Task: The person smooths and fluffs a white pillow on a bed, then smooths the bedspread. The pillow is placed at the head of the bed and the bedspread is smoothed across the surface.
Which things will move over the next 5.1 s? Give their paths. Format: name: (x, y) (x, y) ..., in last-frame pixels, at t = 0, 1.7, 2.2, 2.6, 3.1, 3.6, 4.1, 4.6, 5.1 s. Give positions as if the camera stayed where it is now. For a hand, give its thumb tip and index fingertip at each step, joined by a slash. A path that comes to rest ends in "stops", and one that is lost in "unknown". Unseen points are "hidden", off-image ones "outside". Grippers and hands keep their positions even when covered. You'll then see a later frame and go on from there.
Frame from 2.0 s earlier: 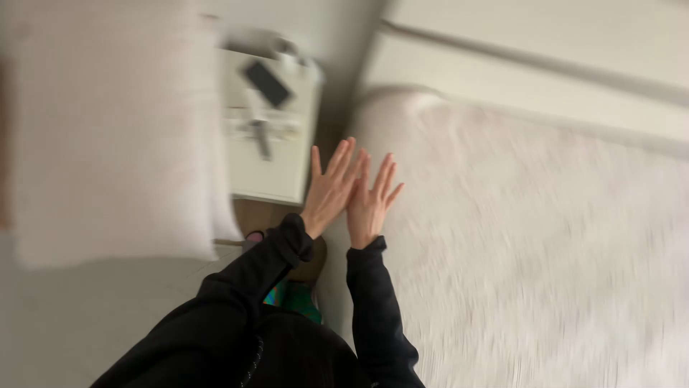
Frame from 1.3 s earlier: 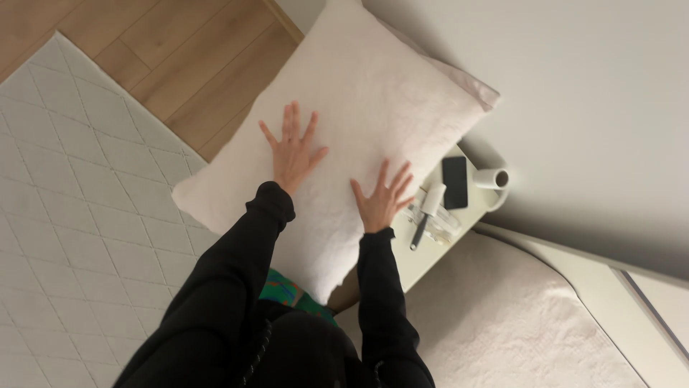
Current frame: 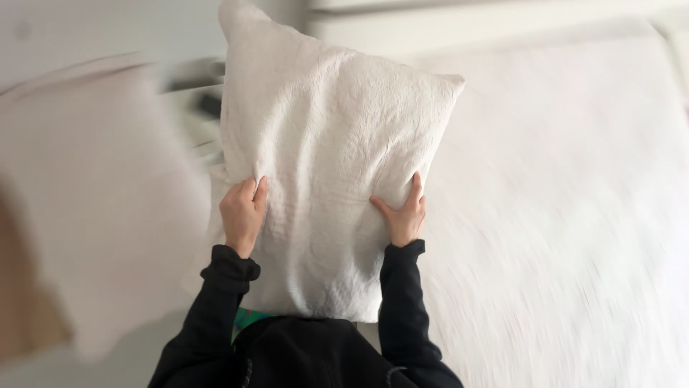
white textured pillow: (323, 178) (492, 234) (484, 227) (487, 224) (486, 220) (483, 219) (510, 204) (516, 207) (516, 207)
left hand: (266, 178)/(256, 201) (499, 165)/(496, 138) (483, 190)/(460, 179) (500, 193)/(484, 175) (491, 202)/(481, 180) (483, 191)/(461, 173) (498, 225)/(495, 222) (537, 194)/(537, 168) (524, 173)/(514, 142)
right hand: (368, 197)/(416, 172) (537, 307)/(546, 322) (523, 251)/(523, 266) (498, 247)/(506, 263) (491, 240)/(499, 254) (475, 260)/(490, 271) (521, 225)/(543, 218) (511, 241)/(527, 243) (512, 240)/(529, 244)

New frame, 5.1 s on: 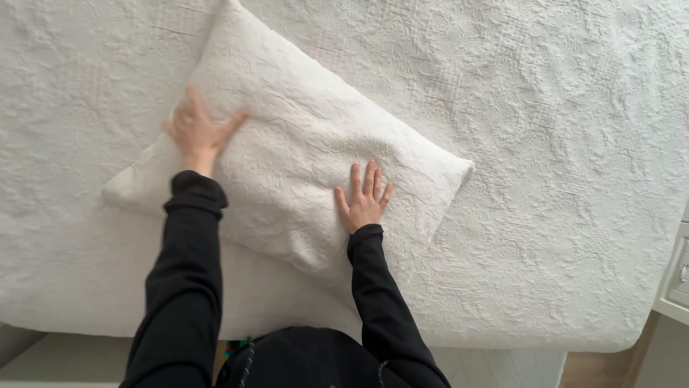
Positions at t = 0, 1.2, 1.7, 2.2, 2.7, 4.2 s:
white textured pillow: (293, 162) (300, 178) (295, 172) (298, 199) (290, 194) (290, 194)
left hand: (250, 116)/(195, 90) (311, 177)/(303, 164) (310, 189)/(298, 206) (298, 174)/(287, 178) (320, 239)/(308, 191) (263, 162)/(241, 137)
right hand: (335, 188)/(354, 164) (330, 188)/(330, 189) (332, 201)/(330, 197) (320, 188)/(327, 184) (304, 186)/(315, 139) (329, 171)/(344, 145)

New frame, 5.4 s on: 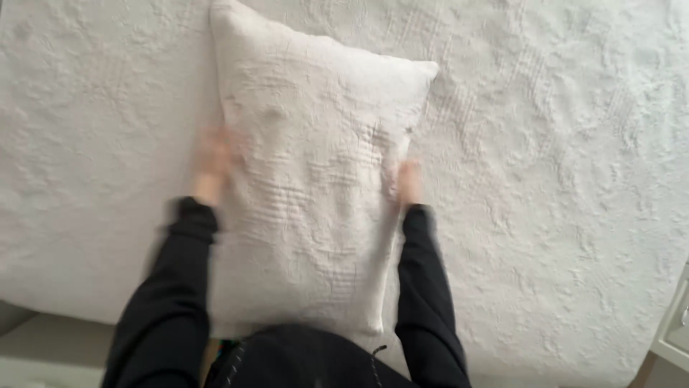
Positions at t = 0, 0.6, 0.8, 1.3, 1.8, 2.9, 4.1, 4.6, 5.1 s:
white textured pillow: (312, 178) (310, 160) (307, 150) (301, 159) (291, 149) (303, 139) (302, 163) (303, 161) (304, 169)
left hand: (249, 135)/(237, 138) (265, 156)/(251, 155) (245, 152)/(230, 143) (251, 160)/(230, 161) (321, 152)/(295, 117) (287, 136)/(279, 99) (254, 104)/(236, 113) (216, 75)/(185, 63) (259, 92)/(223, 75)
right hand: (384, 170)/(396, 161) (351, 175)/(365, 165) (374, 185)/(379, 175) (338, 184)/(363, 170) (327, 179)/(361, 138) (296, 146)/(305, 106) (377, 126)/(393, 122) (395, 129)/(415, 114) (365, 125)/(389, 117)

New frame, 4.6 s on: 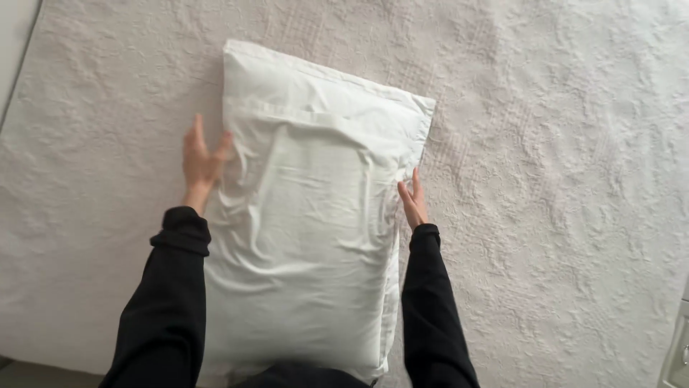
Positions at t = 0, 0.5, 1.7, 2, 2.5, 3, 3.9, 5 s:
white textured pillow: (310, 210) (310, 216) (313, 191) (315, 182) (314, 181) (318, 201) (312, 196) (354, 87)
left hand: (232, 131)/(202, 119) (270, 145)/(236, 128) (267, 201)/(235, 181) (282, 216)/(250, 193) (266, 215)/(236, 198) (271, 181)/(228, 165) (268, 194)/(231, 176) (268, 129)/(227, 115)
right hand: (397, 180)/(415, 164) (368, 174)/(391, 166) (371, 220)/(381, 208) (345, 230)/(370, 215) (352, 233)/(377, 223) (372, 198)/(403, 185) (355, 206)/(381, 185) (417, 144)/(478, 140)

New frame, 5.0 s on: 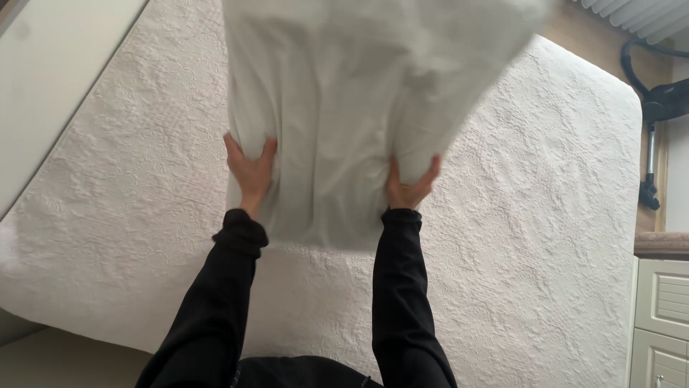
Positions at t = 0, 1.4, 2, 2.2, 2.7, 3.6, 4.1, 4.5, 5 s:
white textured pillow: (344, 108) (310, 254) (306, 232) (302, 226) (308, 220) (245, 164) (237, 170) (235, 167) (227, 149)
left hand: (278, 137)/(247, 125) (290, 245)/(260, 221) (269, 216)/(267, 216) (283, 222)/(282, 205) (321, 286)/(318, 245) (273, 223)/(272, 198) (260, 233)/(253, 200) (255, 220)/(250, 193) (236, 239)/(229, 216)
right hand: (394, 155)/(440, 151) (328, 257)/(341, 225) (351, 228)/(352, 231) (338, 235)/(349, 222) (322, 275)/(336, 249) (275, 232)/(278, 205) (262, 232)/(261, 206) (253, 226)/(253, 202) (232, 237)/(235, 215)

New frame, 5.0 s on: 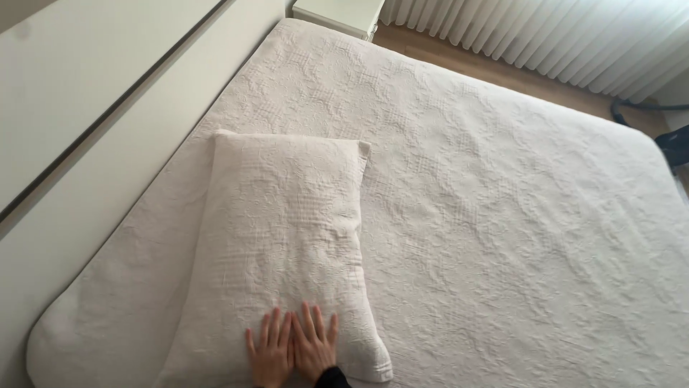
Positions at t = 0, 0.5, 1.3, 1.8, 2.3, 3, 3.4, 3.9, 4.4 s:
white textured pillow: (282, 259) (282, 214) (286, 111) (284, 112) (289, 142) stops
left hand: (296, 339)/(288, 314) (287, 271)/(287, 253) (275, 142)/(283, 120) (276, 160)/(280, 139) (304, 272)/(307, 249) outside outside outside outside
right hand: (291, 337)/(293, 312) (291, 294)/(286, 261) (280, 158)/(285, 125) (280, 163)/(285, 133) (311, 277)/(313, 255) outside outside outside outside

